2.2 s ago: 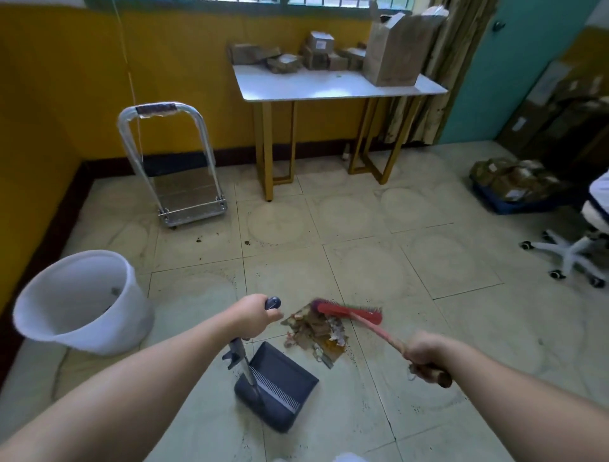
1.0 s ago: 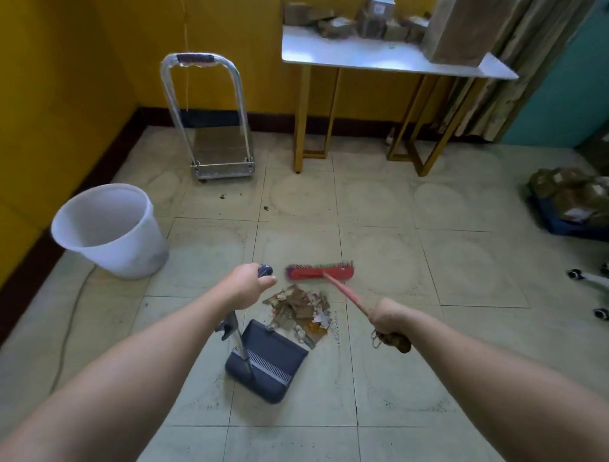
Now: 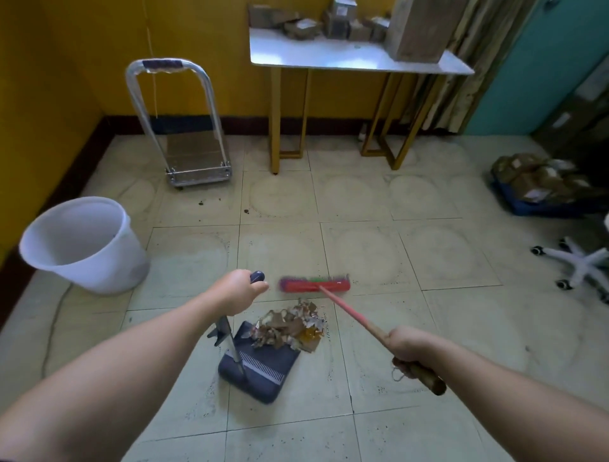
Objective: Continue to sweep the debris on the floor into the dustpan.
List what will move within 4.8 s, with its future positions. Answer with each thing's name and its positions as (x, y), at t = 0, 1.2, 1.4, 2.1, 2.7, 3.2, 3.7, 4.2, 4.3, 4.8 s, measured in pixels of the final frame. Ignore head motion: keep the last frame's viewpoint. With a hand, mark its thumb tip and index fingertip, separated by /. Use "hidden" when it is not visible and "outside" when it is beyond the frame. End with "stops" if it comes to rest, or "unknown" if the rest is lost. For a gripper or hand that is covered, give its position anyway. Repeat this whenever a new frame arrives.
red broom with wooden handle: (352, 311) (343, 355) (359, 344) (339, 377) (349, 391) (322, 380) (331, 380) (320, 449) (322, 453) (315, 411)
dark gray long-handled dustpan: (257, 364) (257, 386) (257, 404) (237, 440) (257, 437) (250, 443) (247, 456) outside outside outside
pile of cardboard and paper scraps: (289, 328) (278, 349) (280, 355) (264, 376) (268, 381) (266, 374) (264, 384) (264, 410) (263, 410) (255, 403)
left hand: (266, 282)/(249, 293) (270, 299)/(252, 311) (266, 315)/(247, 328) (253, 331)/(236, 349) (267, 326)/(249, 344) (261, 341)/(247, 358) (250, 351)/(233, 372) (239, 354)/(222, 371) (234, 362)/(216, 381) (221, 381)/(197, 406)
right hand: (392, 339)/(393, 352) (418, 395)/(408, 404) (418, 386)/(405, 381) (396, 425)/(386, 422) (424, 438)/(413, 441) (364, 427)/(347, 407) (383, 421)/(374, 418) outside outside (365, 459)/(348, 448)

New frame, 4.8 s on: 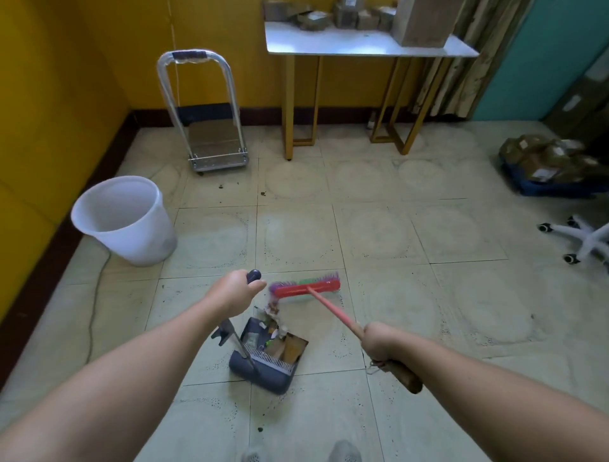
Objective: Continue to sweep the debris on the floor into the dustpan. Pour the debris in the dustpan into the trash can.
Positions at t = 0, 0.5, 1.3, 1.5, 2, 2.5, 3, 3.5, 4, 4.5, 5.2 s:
red broom with wooden handle: (335, 311) (332, 361) (298, 277) (259, 242) (169, 149) (129, 110) (129, 121) (134, 113) (139, 116) (143, 113) (157, 96)
dark gray long-handled dustpan: (267, 357) (268, 366) (238, 302) (191, 266) (100, 164) (52, 109) (59, 124) (86, 124) (88, 126) (80, 120) (86, 107)
pile of cardboard and paper scraps: (280, 340) (286, 354) (246, 286) (199, 249) (102, 144) (66, 103) (85, 127) (109, 133) (113, 137) (109, 135) (115, 126)
left hand: (262, 279)/(246, 293) (257, 269)/(245, 284) (162, 206)/(158, 230) (105, 159)/(107, 182) outside outside (57, 101)/(48, 95) (76, 122)/(44, 127) (61, 152)/(63, 161) (56, 127)/(52, 126) (53, 118)/(54, 110)
right hand: (376, 340)/(362, 338) (392, 402)/(381, 393) (357, 292)/(346, 289) (317, 256)/(313, 254) (228, 174)/(231, 172) (180, 126)/(181, 132) (170, 125)/(176, 135) (160, 128)/(160, 123) (167, 133)/(166, 127) (182, 124)/(186, 130) (201, 110)/(199, 112)

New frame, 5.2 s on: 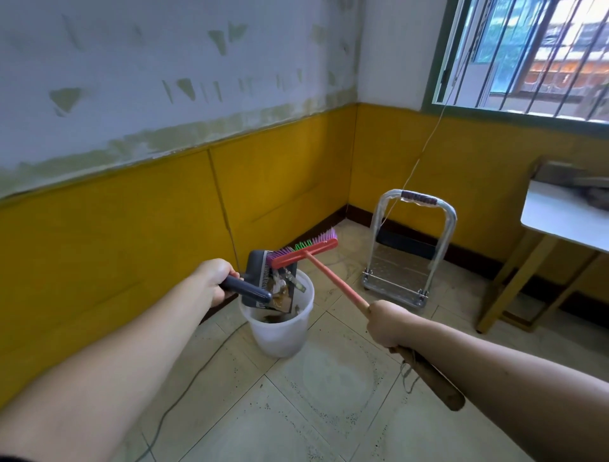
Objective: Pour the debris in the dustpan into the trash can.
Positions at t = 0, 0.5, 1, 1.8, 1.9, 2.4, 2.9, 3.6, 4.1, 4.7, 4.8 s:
red broom with wooden handle: (341, 283) (350, 282) (361, 288) (343, 295) (341, 294) (348, 302) (343, 313) (355, 314) (429, 324) (531, 457) outside
dark gray long-handled dustpan: (265, 279) (271, 273) (274, 276) (270, 270) (267, 266) (264, 258) (272, 256) (283, 254) (351, 240) (410, 346) (412, 372)
pile of cardboard and paper scraps: (283, 294) (282, 288) (276, 294) (277, 303) (275, 300) (282, 304) (284, 320) stops
left hand: (233, 280)/(235, 277) (239, 276)/(241, 272) (234, 288)/(241, 281) (218, 295)/(226, 296) (221, 291)/(228, 291) (213, 282)/(221, 284) (213, 277)/(220, 278) (224, 262)/(232, 264) (292, 218)/(300, 220) (360, 278)/(365, 283) (368, 296)/(374, 301)
right hand: (379, 327)/(377, 319) (391, 329)/(386, 317) (400, 328)/(397, 319) (386, 333)/(383, 328) (381, 335)/(379, 330) (394, 340)/(389, 334) (384, 349)/(380, 340) (396, 351)/(392, 347) (470, 365)/(468, 364) outside outside

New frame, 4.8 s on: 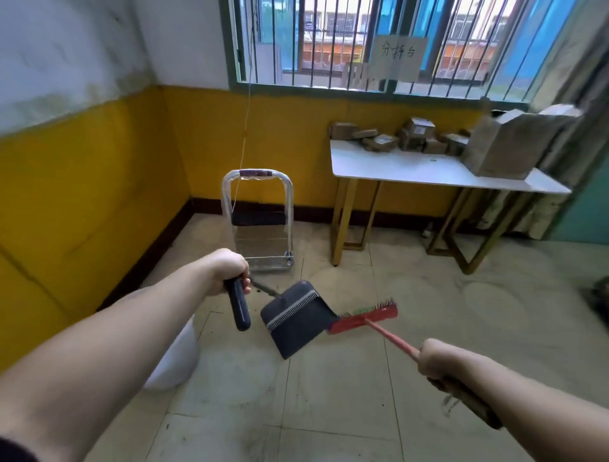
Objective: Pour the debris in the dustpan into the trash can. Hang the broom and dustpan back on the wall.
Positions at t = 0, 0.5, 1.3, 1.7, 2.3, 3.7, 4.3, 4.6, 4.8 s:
red broom with wooden handle: (393, 338) (462, 384) (440, 389) (433, 371) (426, 369) (464, 300) (444, 298) (441, 301) (455, 285)
dark gray long-handled dustpan: (297, 317) (342, 354) (375, 419) (370, 419) (372, 421) (418, 407) (395, 401) (406, 355) (420, 347)
left hand: (240, 275)/(247, 277) (292, 310)/(299, 314) (350, 362)/(349, 356) (349, 341)/(348, 337) (360, 343)/(333, 312) (441, 241)/(448, 235) (456, 228)/(438, 186) (455, 219)/(431, 187) (473, 189)/(449, 159)
right hand: (434, 367)/(434, 372) (500, 413)/(494, 406) (465, 399)/(451, 396) (440, 349)/(433, 357) (446, 340)/(425, 341) (453, 206)/(452, 208) (452, 167)/(451, 177) (477, 171)/(464, 176) (417, 279)/(448, 239)

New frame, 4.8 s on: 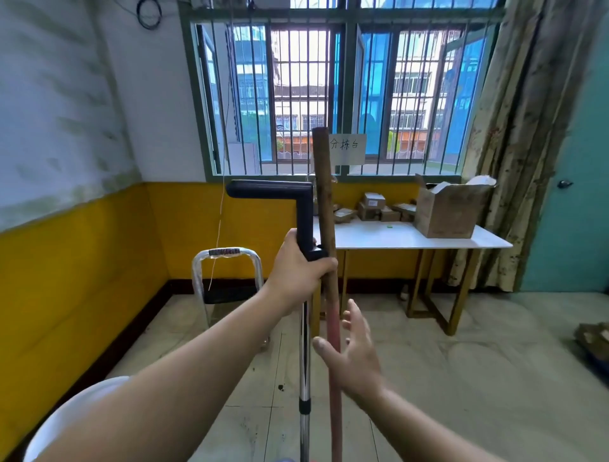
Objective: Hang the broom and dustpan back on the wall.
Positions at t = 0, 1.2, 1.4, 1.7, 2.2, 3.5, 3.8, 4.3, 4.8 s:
red broom with wooden handle: (334, 338) (329, 336) (324, 334) (289, 347) (175, 369) (47, 369) outside outside outside
dark gray long-handled dustpan: (304, 400) (312, 385) (307, 387) (274, 393) (161, 417) (49, 404) outside outside hidden
left hand: (336, 256)/(317, 235) (336, 219)/(327, 212) (334, 231)/(324, 223) (298, 246)/(289, 239) (164, 245)/(170, 240) outside/(21, 255) outside outside outside
right hand: (312, 337)/(343, 298) (321, 277)/(337, 255) (328, 175)/(321, 172) (265, 163)/(259, 167) (132, 193)/(121, 194) outside outside outside outside

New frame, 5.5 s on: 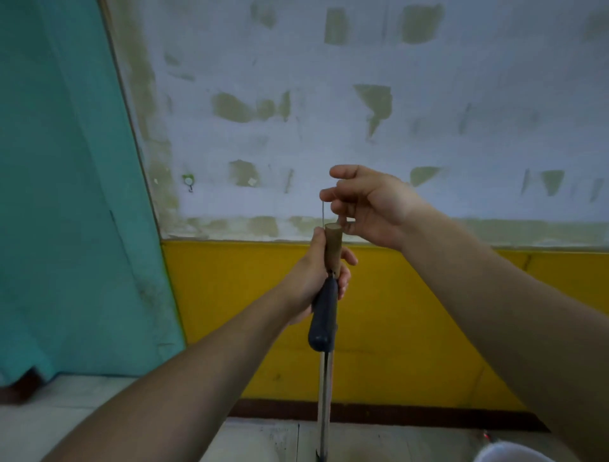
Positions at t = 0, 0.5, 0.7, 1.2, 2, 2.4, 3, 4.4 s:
red broom with wooden handle: (330, 381) (239, 313) (193, 301) (156, 273) (173, 252) (178, 253) (183, 257) (187, 267)
dark gray long-handled dustpan: (324, 410) (232, 341) (187, 317) (140, 281) (168, 264) (174, 266) (180, 268) (181, 280)
left hand: (326, 226)/(357, 270) (243, 208)/(251, 219) (203, 201)/(208, 202) (177, 196)/(179, 195) (183, 191)/(188, 193) (188, 195)/(193, 199) (194, 208)/(199, 217) (199, 217)/(200, 221)
right hand: (333, 191)/(331, 175) (232, 182)/(222, 167) (204, 177)/(191, 165) (195, 187)/(191, 193) (195, 181)/(190, 183) (194, 181)/(192, 187) (198, 191)/(197, 196) (194, 196)/(198, 200)

